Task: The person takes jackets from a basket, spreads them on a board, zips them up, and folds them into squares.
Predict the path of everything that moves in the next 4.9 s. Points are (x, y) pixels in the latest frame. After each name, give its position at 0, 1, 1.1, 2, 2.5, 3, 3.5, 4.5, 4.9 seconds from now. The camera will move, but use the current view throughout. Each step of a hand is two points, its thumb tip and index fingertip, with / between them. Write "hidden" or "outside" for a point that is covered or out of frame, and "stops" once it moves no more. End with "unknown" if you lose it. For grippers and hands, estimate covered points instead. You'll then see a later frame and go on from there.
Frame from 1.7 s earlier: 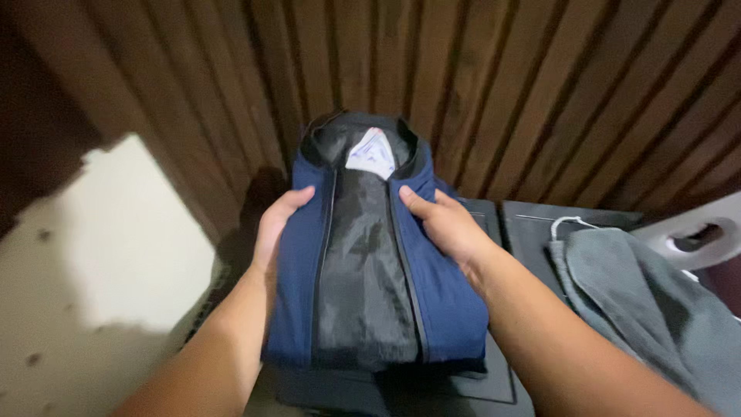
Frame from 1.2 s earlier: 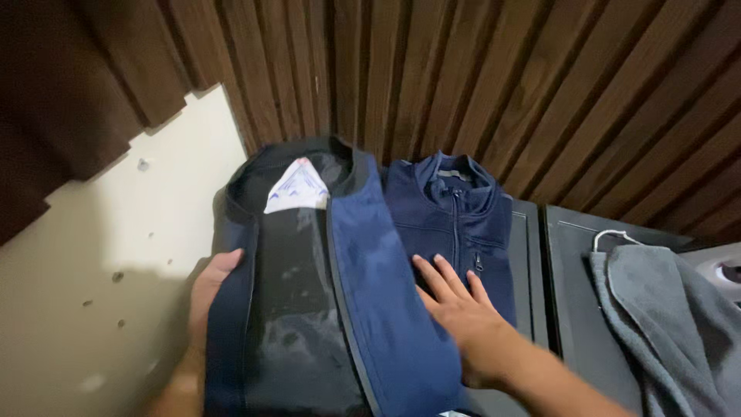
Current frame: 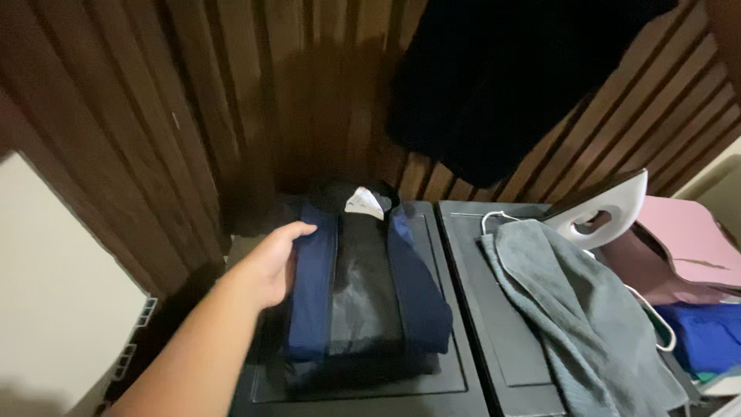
navy high-collar zip jacket: (509, 70) (352, 257) (349, 256) (345, 267) (345, 267) (345, 267) (345, 267) hidden hidden
left hand: (311, 228)/(325, 241) (325, 216)/(289, 193) (315, 211)/(275, 191) (385, 264)/(359, 213) (373, 211)/(361, 184) (391, 208)/(380, 171) (569, 373)/(558, 315) unknown
right hand: (540, 121)/(532, 84) (367, 216)/(413, 201) (378, 210)/(407, 216) (378, 233)/(392, 248) (322, 322)/(351, 260) (394, 365)/(423, 318) outside unknown

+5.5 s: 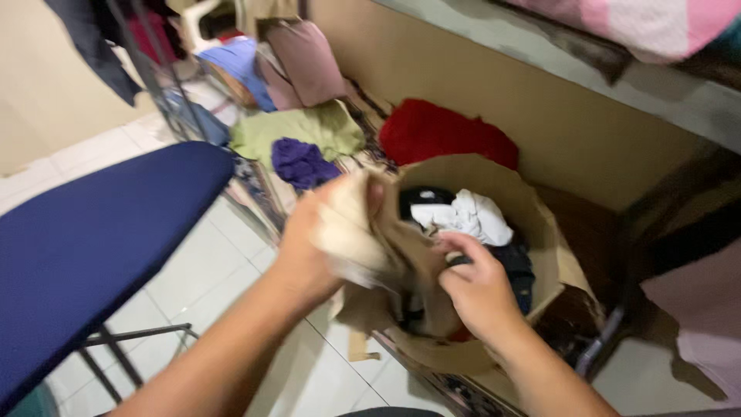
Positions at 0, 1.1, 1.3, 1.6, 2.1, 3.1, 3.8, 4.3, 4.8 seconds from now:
beige jacket with white lining: (382, 249) outside (137, 413) (326, 316) outside outside outside outside (41, 286)
left hand: (381, 202)/(386, 200) (89, 351)/(115, 318) (163, 362)/(131, 294) (157, 379)/(148, 350) outside/(14, 361) outside outside unknown
right hand: (434, 278)/(438, 239) (16, 409)/(60, 308) (229, 318)/(198, 293) (524, 181)/(481, 182) (559, 358)/(563, 350) (294, 196)/(263, 196) (91, 175)/(50, 156) outside (238, 277)/(260, 267)

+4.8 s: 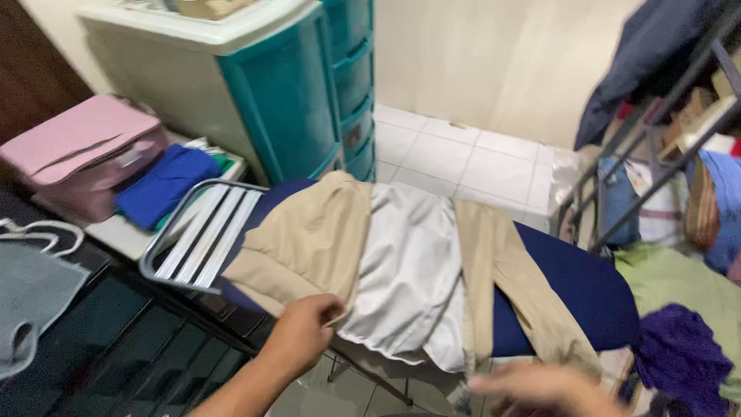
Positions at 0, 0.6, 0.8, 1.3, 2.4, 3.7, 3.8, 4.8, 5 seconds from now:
beige jacket with white lining: (399, 272) (402, 282) (400, 298) (293, 301) (266, 306) (272, 300) (271, 301) (287, 290) (274, 292)
left hand: (328, 329)/(340, 312) (361, 310)/(371, 293) (367, 302)/(373, 291) (285, 339)/(289, 327) (257, 361)/(261, 353) (206, 376)/(204, 367) (209, 374)/(208, 362) (238, 316)/(243, 309) (213, 335)/(206, 325)
right hand: (481, 386)/(501, 391) (499, 394)/(521, 393) (484, 373)/(507, 375) (301, 371)/(304, 357) (274, 377)/(272, 369) (254, 375)/(257, 366) (251, 379)/(258, 356) (284, 330)/(295, 316) (280, 333)/(282, 313)

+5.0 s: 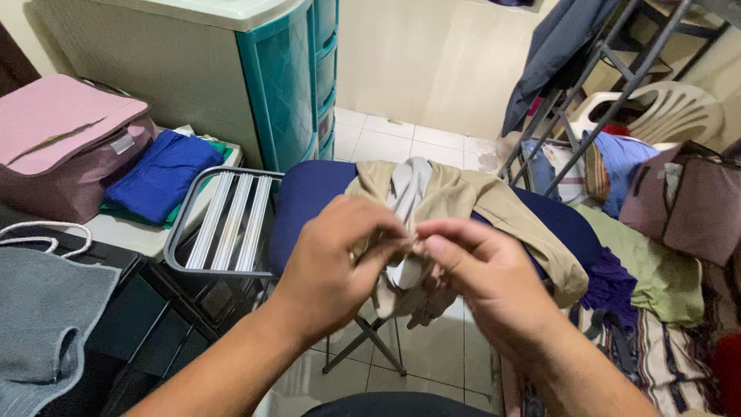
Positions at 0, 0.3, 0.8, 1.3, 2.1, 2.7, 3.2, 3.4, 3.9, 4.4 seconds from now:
beige jacket with white lining: (440, 206) (426, 216) (415, 223) (395, 262) (453, 266) (453, 261) (546, 283) (623, 275) (690, 308) outside
left hand: (399, 246)/(398, 236) (381, 294)/(383, 279) (360, 325)/(369, 315) outside/(246, 409) (456, 246)/(443, 238) (486, 154)/(447, 153) (570, 132)/(551, 117) (736, 78)/(722, 74) outside outside/(740, 164)
right hand: (438, 244)/(421, 235) (399, 279)/(394, 277) (407, 249)/(407, 243) (464, 191)/(466, 186) (496, 178)/(497, 171) (483, 299)/(476, 277) outside outside outside outside

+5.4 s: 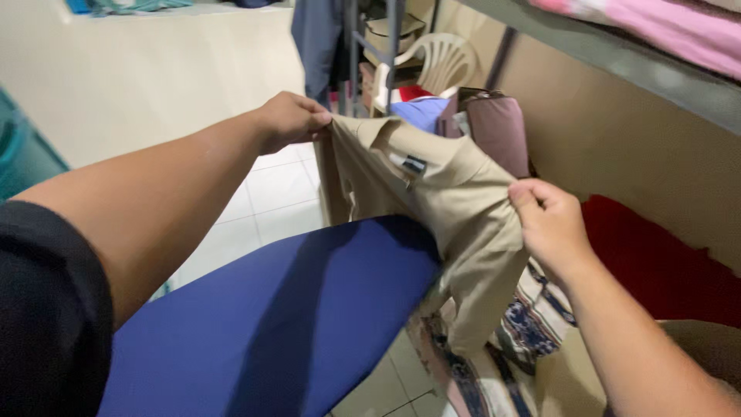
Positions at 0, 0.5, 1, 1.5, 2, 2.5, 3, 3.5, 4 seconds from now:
beige jacket with white lining: (434, 203) (329, 311) (307, 326) (243, 364) (258, 353) (272, 341) (281, 342) (266, 320) (274, 325)
left hand: (327, 115)/(331, 122) (205, 273)/(203, 263) (196, 313)/(189, 321) (66, 380)/(61, 399) outside outside outside outside outside/(116, 399)
right hand: (512, 189)/(505, 192) outside outside outside (274, 384)/(272, 386) (429, 260)/(456, 251) (458, 287)/(462, 298) (427, 207)/(420, 211) outside

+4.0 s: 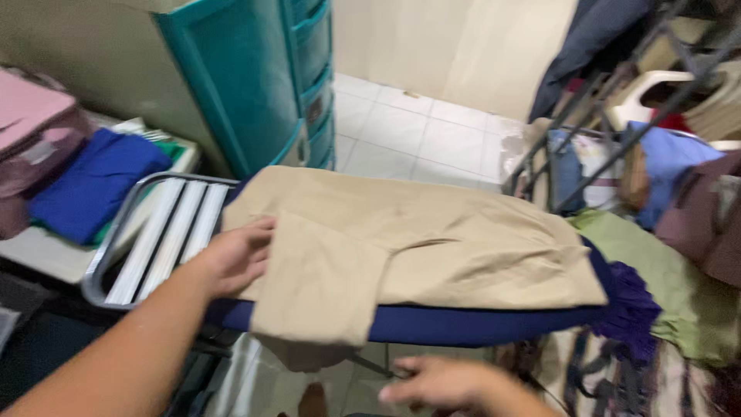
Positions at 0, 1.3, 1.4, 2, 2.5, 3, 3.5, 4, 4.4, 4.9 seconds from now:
beige jacket with white lining: (405, 249) (376, 234) (389, 232) (393, 250) (391, 250) (401, 256) (389, 244) (403, 252) (365, 249) (354, 237)
left hand: (273, 230)/(287, 219) (303, 228)/(312, 239) (310, 242)/(310, 244) (300, 246)/(283, 207) (316, 249)/(314, 235) (307, 156)/(285, 164) (300, 138)/(296, 142) (273, 230)/(266, 222) (265, 234)/(260, 228) (248, 237)/(243, 229)
right hand: (390, 395)/(399, 375) (383, 158)/(361, 158) (417, 106)/(400, 103) (584, 260)/(571, 259) (588, 267)/(594, 259) (538, 207)/(542, 224) (538, 193)/(531, 177) (598, 262)/(591, 263) (400, 161)/(421, 182) (415, 162)/(430, 165)

